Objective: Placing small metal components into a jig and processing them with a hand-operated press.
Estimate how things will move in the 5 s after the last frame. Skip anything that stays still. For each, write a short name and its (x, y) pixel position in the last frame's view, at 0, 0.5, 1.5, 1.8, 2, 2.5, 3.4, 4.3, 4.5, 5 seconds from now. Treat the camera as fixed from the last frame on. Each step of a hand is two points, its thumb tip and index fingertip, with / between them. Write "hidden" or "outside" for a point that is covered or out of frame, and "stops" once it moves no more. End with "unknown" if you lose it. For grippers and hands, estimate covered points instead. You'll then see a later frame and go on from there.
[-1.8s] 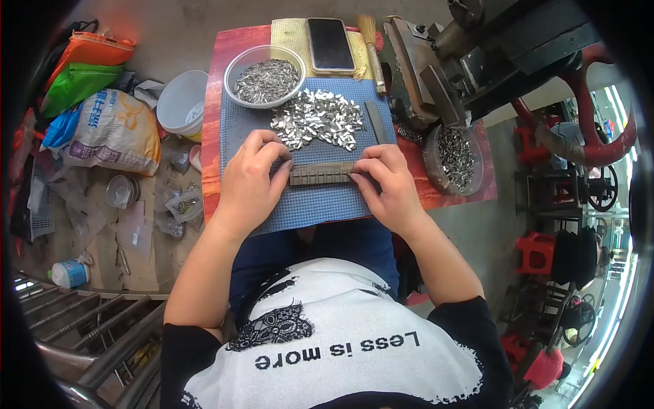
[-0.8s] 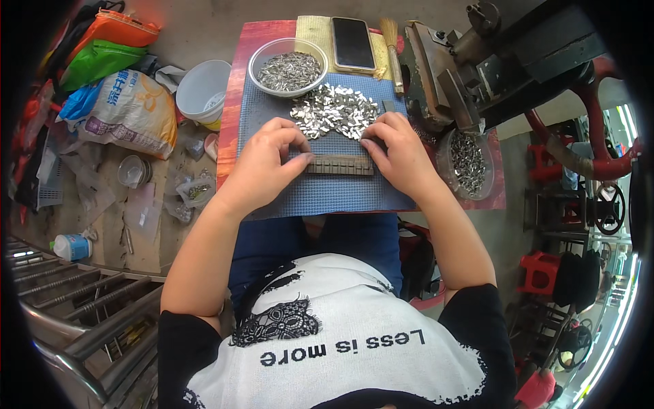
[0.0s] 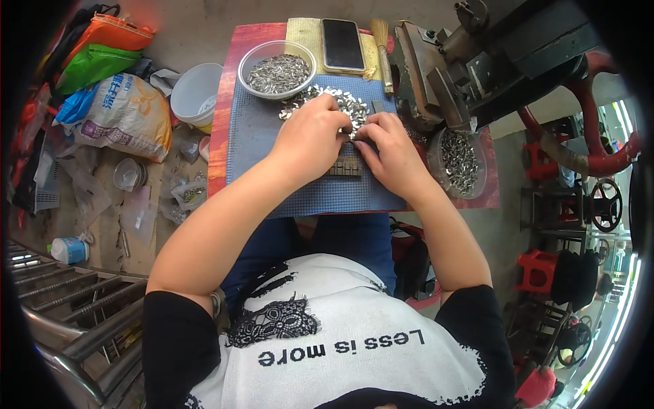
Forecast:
slotted metal jig bar: (344, 168) (344, 168) (344, 168) (344, 168) (344, 168) (344, 168) (305, 167) (318, 167) stops
left hand: (340, 137)/(344, 129) (332, 130)/(329, 121) (310, 152)/(312, 141) (329, 134)/(333, 128) (327, 131)/(326, 122) (321, 168)/(318, 160) (305, 175)/(298, 158) (285, 89)/(281, 73) (288, 89)/(291, 70) (290, 79)/(291, 69)
right hand: (361, 145)/(361, 135) (357, 143)/(359, 133) (339, 140)/(342, 135) (348, 139)/(351, 131) (342, 170)/(341, 160) (341, 145)/(342, 139) (326, 164)/(326, 159) (364, 154)/(367, 151) (360, 139)/(362, 137) (292, 68)/(303, 71)

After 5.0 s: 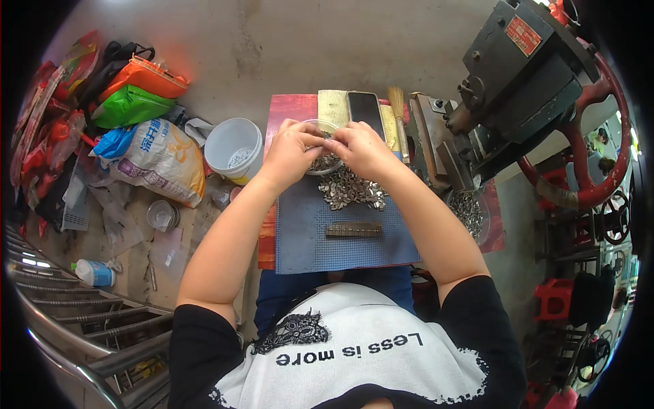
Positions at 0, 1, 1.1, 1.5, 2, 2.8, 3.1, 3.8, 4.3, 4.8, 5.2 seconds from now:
bunch of small metal pins: hidden (318, 133) (319, 134) (319, 132) (324, 170) (335, 223) hidden hidden hidden hidden hidden
left hand: (325, 153)/(326, 144) (324, 145)/(316, 139) (320, 148)/(311, 141) (324, 149)/(314, 142) (313, 174)/(305, 168) (334, 234)/(322, 220) (327, 236)/(318, 225) (331, 250)/(329, 248) stops
right hand: (327, 144)/(335, 145) (320, 134)/(324, 136) (320, 132)/(324, 136) (319, 129)/(323, 137) (332, 171)/(335, 171) (339, 221)/(343, 215) (333, 220)/(338, 215) (356, 221)/(359, 214) (361, 221)/(368, 215) (359, 221)/(363, 214) (372, 223)/(374, 215)

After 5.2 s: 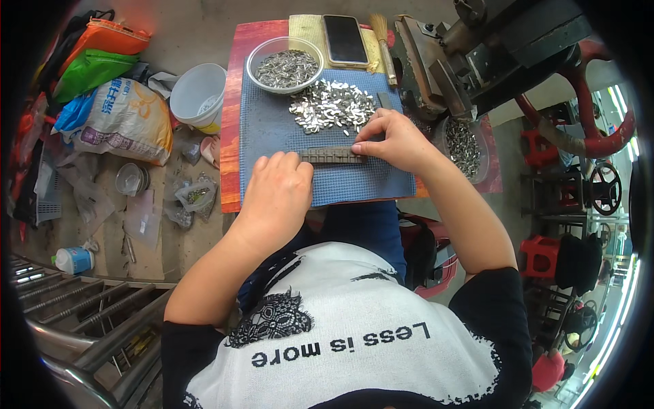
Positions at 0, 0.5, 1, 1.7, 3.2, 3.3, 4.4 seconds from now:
slotted metal jig bar: (333, 155) (333, 155) (333, 155) (333, 155) (447, 88) (449, 88) (447, 95)
flat gray metal strip: (384, 101) (384, 101) (384, 101) (390, 112) (466, 80) (467, 79) (462, 88)
red press handwheel: (575, 100) (575, 100) (575, 100) (575, 100) (575, 100) (575, 100) (585, 83)
left hand: (302, 185)/(303, 182) (295, 170)/(295, 163) (288, 120)/(283, 114) (293, 153)/(289, 147) (438, 121)/(418, 41) (446, 124)/(424, 42) (454, 125)/(424, 41)
right hand: (356, 152)/(357, 144) (360, 146)/(363, 141) (338, 143)/(352, 137) (390, 126)/(400, 119) (457, 93)/(467, 90) (457, 95)/(467, 92) (566, 128)/(584, 151)

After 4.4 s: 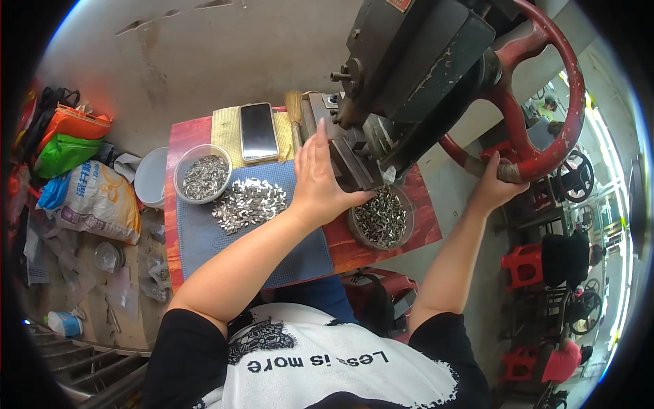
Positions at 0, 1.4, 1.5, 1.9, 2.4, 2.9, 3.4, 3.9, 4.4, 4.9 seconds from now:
slotted metal jig bar: (354, 166) (348, 162) (348, 160) (396, 215) (402, 205) (323, 230) (238, 260) (227, 265) stops
flat gray metal strip: (357, 162) (351, 157) (350, 156) (335, 176) (317, 201) (291, 196) stops
red press handwheel: (514, 90) (511, 93) (511, 95) (510, 112) stops
left hand: (365, 194)/(317, 120) (361, 191)/(309, 119) (360, 189)/(311, 115) (385, 238)/(397, 159) (319, 227)/(304, 160) (263, 202)/(252, 177) (237, 261)/(231, 247) (253, 220)/(255, 214) (236, 230)/(234, 222) (225, 241)/(224, 235)
right hand: (497, 151)/(524, 165) (508, 148)/(520, 151) (497, 149)/(511, 153) (407, 203)/(396, 201) (390, 201)/(394, 194) (323, 237)/(319, 221) (271, 225)/(274, 218) (285, 243)/(283, 236) (281, 234)/(280, 227) (274, 235)/(274, 227)

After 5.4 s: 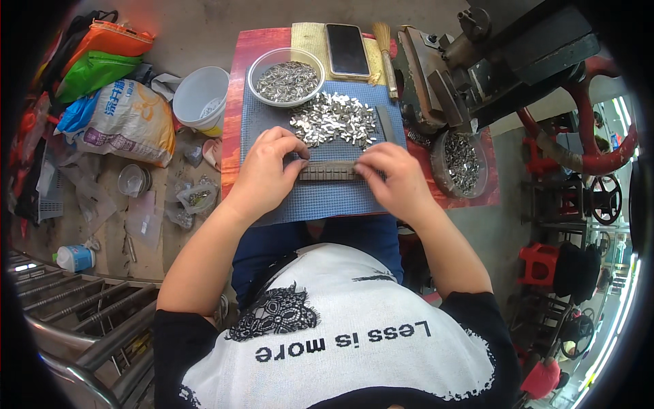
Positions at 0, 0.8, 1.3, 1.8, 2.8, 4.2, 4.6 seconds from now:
left hand: (300, 161)/(301, 154) (304, 167)/(301, 160) (299, 176)/(299, 170) (326, 143)/(324, 137) (309, 160)/(307, 154) (324, 147)/(323, 138) (323, 148)/(323, 141)
right hand: (362, 166)/(364, 161) (352, 167)/(355, 158) (347, 175)/(351, 168) (348, 175)/(349, 166) (330, 136)/(332, 128) (344, 150)/(346, 145) (340, 140)/(343, 133)

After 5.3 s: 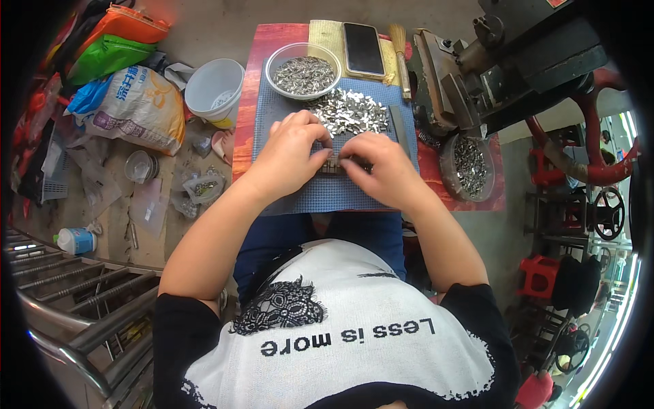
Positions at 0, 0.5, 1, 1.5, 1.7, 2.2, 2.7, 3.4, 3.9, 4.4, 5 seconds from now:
slotted metal jig bar: (333, 167) (347, 165) (345, 168) (338, 168) stops
bunch of small metal pins: hidden hidden hidden hidden hidden (313, 65) (311, 64) (301, 62) (311, 80) (317, 160) (323, 159)
left hand: (325, 156)/(325, 149) (329, 167)/(324, 153) (302, 102)/(298, 75) (310, 86)/(308, 74) (311, 85)/(312, 73) (312, 81)/(312, 72) (310, 84)/(313, 78) (307, 72)/(296, 65) (304, 84)/(299, 71) (320, 174)/(306, 160) (321, 171)/(309, 161)
right hand: (349, 164)/(349, 156) (365, 160)/(369, 154) (371, 156)/(374, 154) (369, 151)/(372, 149) (349, 104)/(353, 101) (311, 72)/(317, 72) (308, 72)/(318, 75) (306, 61)/(309, 67) (316, 84)/(324, 88) (319, 158)/(327, 152) (325, 159)/(331, 156)

